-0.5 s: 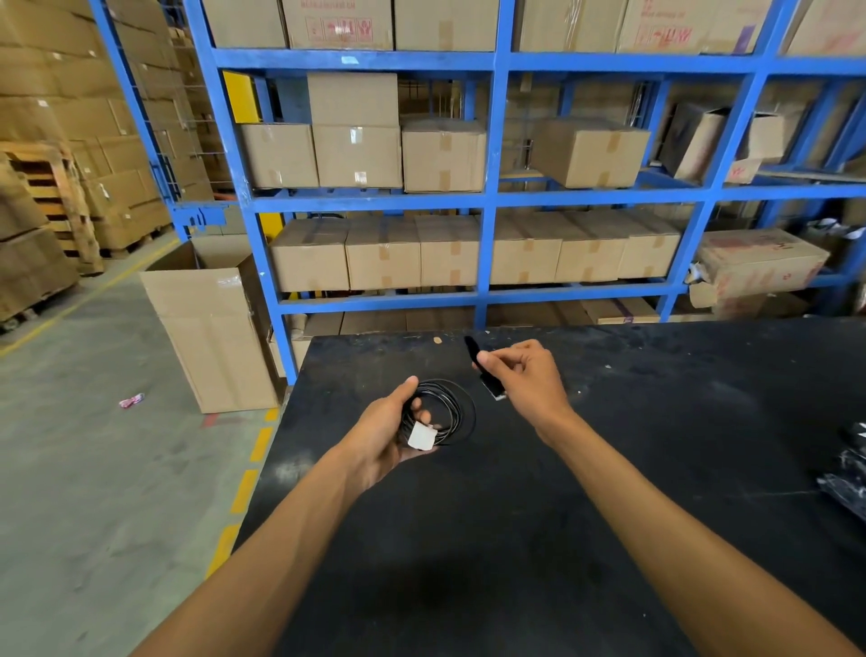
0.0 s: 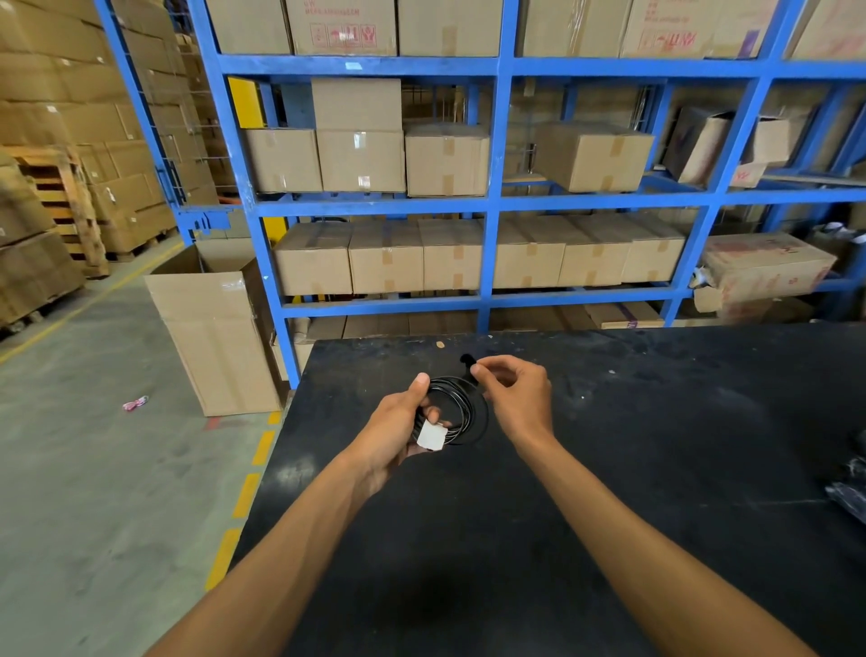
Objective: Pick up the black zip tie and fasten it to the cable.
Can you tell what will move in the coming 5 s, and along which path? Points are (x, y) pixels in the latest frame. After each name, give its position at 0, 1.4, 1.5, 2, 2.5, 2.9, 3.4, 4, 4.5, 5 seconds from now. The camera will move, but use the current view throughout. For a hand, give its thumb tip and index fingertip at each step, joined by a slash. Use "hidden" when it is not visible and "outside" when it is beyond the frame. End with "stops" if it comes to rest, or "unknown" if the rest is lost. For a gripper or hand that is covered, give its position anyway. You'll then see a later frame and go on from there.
coiled black cable with white label: (449, 412) (434, 407) (434, 407) (432, 403) (441, 407) (436, 410) (436, 424) (419, 429) (412, 485) (414, 548)
black zip tie strap with white tag: (471, 367) (451, 370) (448, 374) (437, 381) (439, 389) (438, 389) (440, 408) (423, 406) (415, 465) (417, 530)
left hand: (425, 373)/(437, 405) (420, 370)/(433, 408) (421, 369)/(435, 403) (424, 359)/(435, 394) (427, 360)/(434, 397) (429, 361)/(431, 393) (428, 380)/(429, 415) (402, 389)/(409, 420) (389, 460)/(409, 478) (395, 549)/(412, 547)
right hand: (474, 366)/(473, 364) (446, 373)/(444, 372) (444, 378)/(447, 375) (444, 381)/(446, 372) (436, 420)/(447, 395) (450, 393)/(456, 395) (450, 388)/(449, 398) (431, 395)/(446, 386) (435, 474)/(426, 468) (435, 541)/(428, 536)

